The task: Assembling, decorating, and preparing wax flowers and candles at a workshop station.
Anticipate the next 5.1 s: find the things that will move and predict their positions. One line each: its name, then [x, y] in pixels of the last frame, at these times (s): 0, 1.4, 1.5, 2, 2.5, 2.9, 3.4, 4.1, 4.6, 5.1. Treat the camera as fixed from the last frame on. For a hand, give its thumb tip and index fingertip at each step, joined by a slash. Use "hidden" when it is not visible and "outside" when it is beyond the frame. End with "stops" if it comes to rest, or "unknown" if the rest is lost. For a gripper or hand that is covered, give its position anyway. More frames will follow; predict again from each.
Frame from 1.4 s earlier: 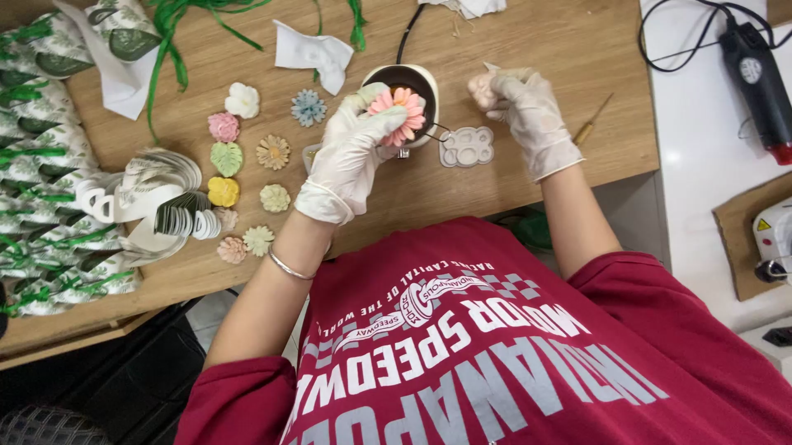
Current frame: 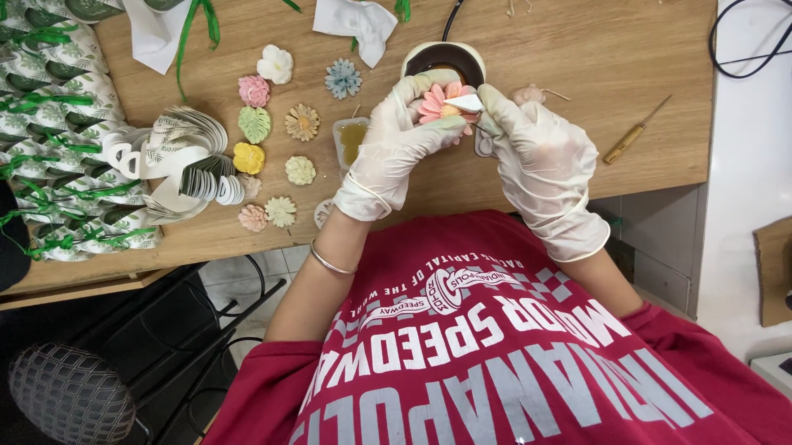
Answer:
pink wax daisy flower: [447, 108] [442, 124] [442, 124] [440, 130] [437, 122] [435, 126] [442, 129] [444, 132] stops
yellow sculpting tool with white blade: [480, 108] [469, 110] [469, 111] [467, 112] [469, 120] [464, 122] [473, 119] stops
left hand: [460, 121]/[454, 84] [461, 108]/[455, 96] [461, 109]/[454, 97] [456, 111]/[452, 104] [455, 123]/[447, 93] [454, 126]/[446, 96] [464, 120]/[460, 101] stops
right hand: [492, 123]/[481, 87] [473, 127]/[473, 102] [473, 127]/[472, 104] [474, 135]/[470, 105] [492, 146]/[468, 112] [487, 145]/[466, 117] [491, 144]/[473, 113] stops

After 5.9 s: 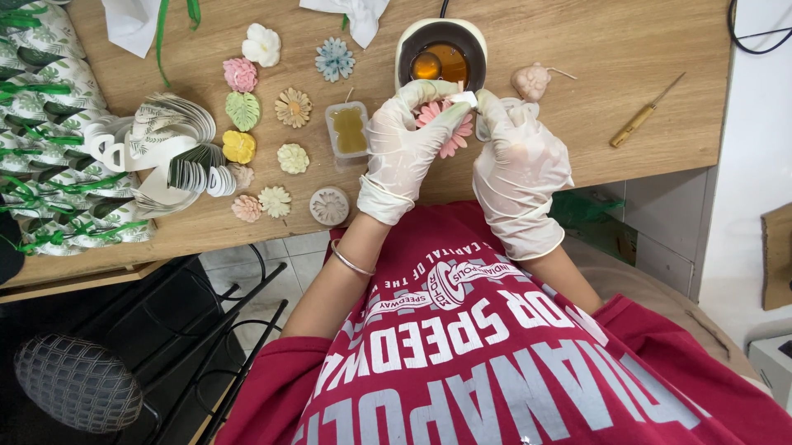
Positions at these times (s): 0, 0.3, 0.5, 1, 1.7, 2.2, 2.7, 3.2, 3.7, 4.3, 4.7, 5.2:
pink wax daisy flower: [444, 124] [433, 115] [433, 112] [439, 122] [436, 123] [444, 121] [429, 120] [422, 120] [421, 124] [433, 130] [444, 128] [442, 116]
yellow sculpting tool with white blade: [475, 100] [483, 86] [471, 99] [475, 98] [473, 104] [486, 90] [493, 98] [472, 95] [477, 96] [491, 105] [493, 96] [489, 98]
left hand: [465, 108]/[458, 90] [452, 103]/[436, 73] [452, 104]/[442, 74] [456, 106]/[448, 82] [463, 110]/[453, 87] [449, 112]/[440, 75] [433, 127]/[440, 78] [444, 114]/[449, 90] [449, 111]/[451, 101] [460, 115]/[465, 108] [465, 106]/[469, 95] [470, 125]/[461, 88]
right hand: [492, 133]/[478, 96] [499, 113]/[483, 72] [495, 123]/[471, 91] [499, 129]/[474, 93] [494, 129]/[477, 99] [496, 101]/[485, 76] [473, 103]/[472, 79] [487, 103]/[474, 85] [499, 102]/[478, 81] [506, 110]/[489, 85] [506, 113]/[494, 81] [499, 113]/[485, 81]

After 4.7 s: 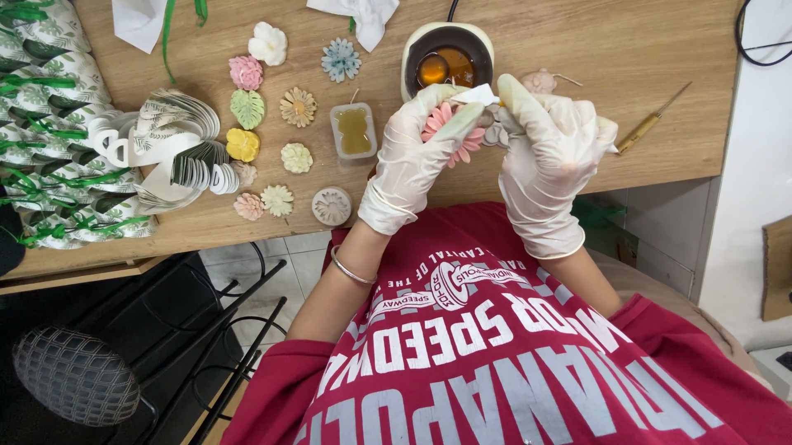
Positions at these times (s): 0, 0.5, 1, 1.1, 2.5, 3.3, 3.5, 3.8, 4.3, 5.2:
pink wax daisy flower: [452, 131] [449, 119] [446, 105] [449, 101] [449, 118] [451, 128] [451, 127] [452, 125] [448, 117] [425, 132]
pale pink bear candle with wick: [538, 82] [538, 82] [538, 82] [538, 82] [466, 83] [457, 64] [452, 67] [452, 67] [448, 61] [500, 59]
yellow sculpting tool with white blade: [501, 100] [497, 102] [614, 47] [615, 49] [619, 111] stops
left hand: [473, 109]/[476, 98] [477, 128]/[468, 91] [458, 122]/[446, 68] [455, 120]/[447, 68] [459, 145]/[451, 82] [448, 135]/[449, 90] [443, 136]/[447, 91] [447, 142]/[450, 85] [449, 142]/[445, 73] [433, 149]/[426, 81]
right hand: [513, 117]/[503, 85] [506, 117]/[493, 85] [619, 64]/[621, 33] [616, 68]/[618, 43] [476, 114]/[493, 38] [477, 79]/[465, 33] [475, 82]/[453, 26] [473, 80]/[449, 29] [467, 79]/[450, 21] [521, 40]/[501, 84]

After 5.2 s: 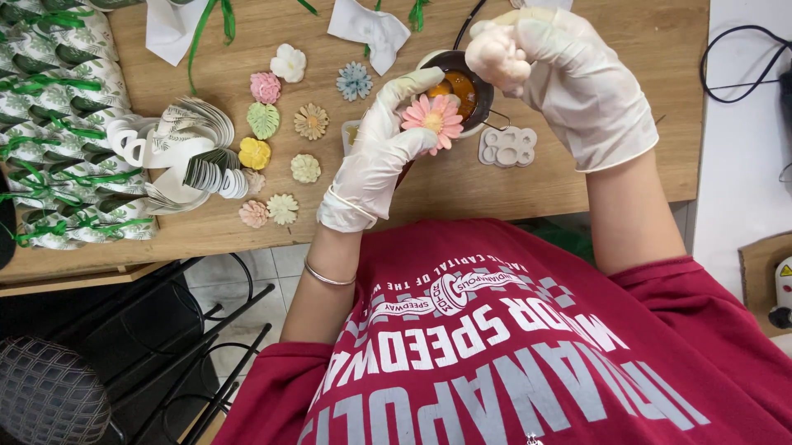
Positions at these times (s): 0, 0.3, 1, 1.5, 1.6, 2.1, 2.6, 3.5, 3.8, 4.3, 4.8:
pink wax daisy flower: [432, 121] [434, 168] [399, 161] [391, 154] [394, 152] [416, 139] [423, 137] [417, 118] [440, 117] [461, 81] [472, 79]
pale pink bear candle with wick: [497, 59] [482, 117] [413, 116] [402, 109] [405, 107] [428, 92] [437, 95] [448, 90] [485, 76] [492, 34] [487, 36]
metal wax spoon with wire handle: [483, 116] [483, 116] [468, 97] [474, 95] [480, 92] [497, 82] [494, 81] [501, 116] stops
left hand: [439, 134]/[434, 80] [459, 105]/[467, 131] [392, 115]/[412, 123] [381, 107]/[400, 109] [384, 107]/[403, 112] [405, 90]/[427, 100] [414, 87]/[438, 102] [456, 110]/[449, 72] [476, 116]/[471, 69] [496, 96]/[464, 25] [506, 98]/[464, 31]
right hand: [517, 29]/[500, 69] [479, 74]/[457, 75] [466, 107]/[480, 90] [493, 80]/[484, 79] [507, 80]/[495, 80] [533, 80]/[518, 73] [513, 90]/[505, 80] [503, 86]/[523, 51] [490, 79]/[477, 54] [494, 47]/[507, 14] [492, 47]/outside

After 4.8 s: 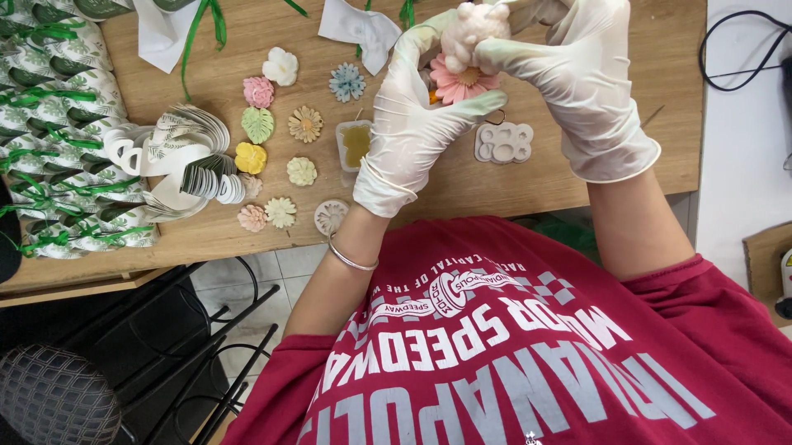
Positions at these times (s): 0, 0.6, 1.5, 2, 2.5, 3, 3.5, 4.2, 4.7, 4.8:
pink wax daisy flower: [463, 79] [459, 79] [459, 88] [459, 91] [458, 93] [456, 96] stops
pale pink bear candle with wick: [474, 36] [470, 38] [469, 50] [469, 56] [469, 58] [469, 62] stops
left hand: [498, 97]/[453, 30] [496, 92]/[453, 20] [494, 100]/[457, 37] [493, 106]/[456, 46] [492, 110]/[458, 48] [492, 112]/[457, 50] [487, 114]/[453, 58] [488, 116]/[455, 60] [488, 110]/[458, 55] [487, 108]/[458, 54]
right hand: [480, 48]/outside [474, 59]/[490, 36] [475, 70]/[481, 38] [473, 74]/[481, 47] [473, 76]/[479, 49] [474, 80]/[484, 54] [475, 85]/[487, 48] [479, 88]/[481, 47] [481, 94]/[487, 51] [483, 93]/[487, 51]

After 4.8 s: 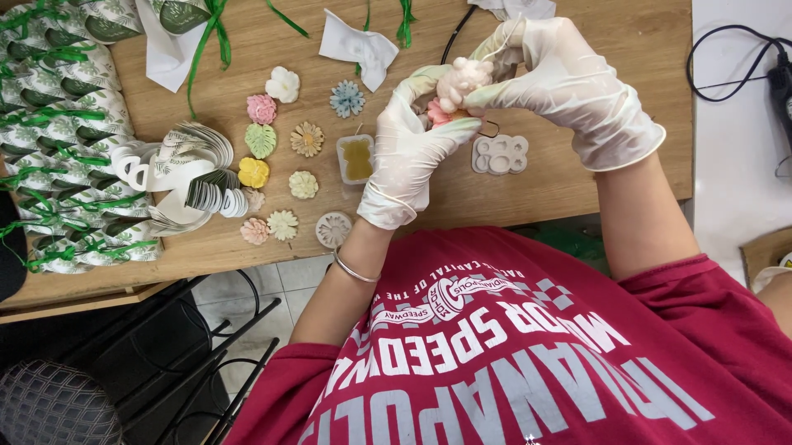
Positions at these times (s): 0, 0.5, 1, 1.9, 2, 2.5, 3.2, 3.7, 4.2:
pink wax daisy flower: [449, 115] [455, 121] [459, 110] [456, 98] [457, 100] [450, 101] [454, 108] [459, 148] [468, 153]
pale pink bear candle with wick: [463, 83] [459, 80] [465, 73] [468, 69] [467, 73] [468, 87] [456, 112] [469, 168] [483, 177]
left hand: [479, 121]/[450, 71] [453, 116]/[433, 69] [417, 101]/[437, 71] [446, 109]/[440, 59] [448, 112]/[438, 57] [459, 124]/[443, 59] [453, 141]/[436, 79] [460, 174]/[444, 118] [470, 183]/[464, 126]
right hand: [475, 107]/[478, 68] [468, 103]/[472, 62] [477, 98]/[479, 67] [472, 77]/[476, 55] [469, 81]/[477, 62] [470, 105]/[475, 72] [469, 152]/[498, 35] [469, 173]/[491, 142] [478, 190]/[483, 167]

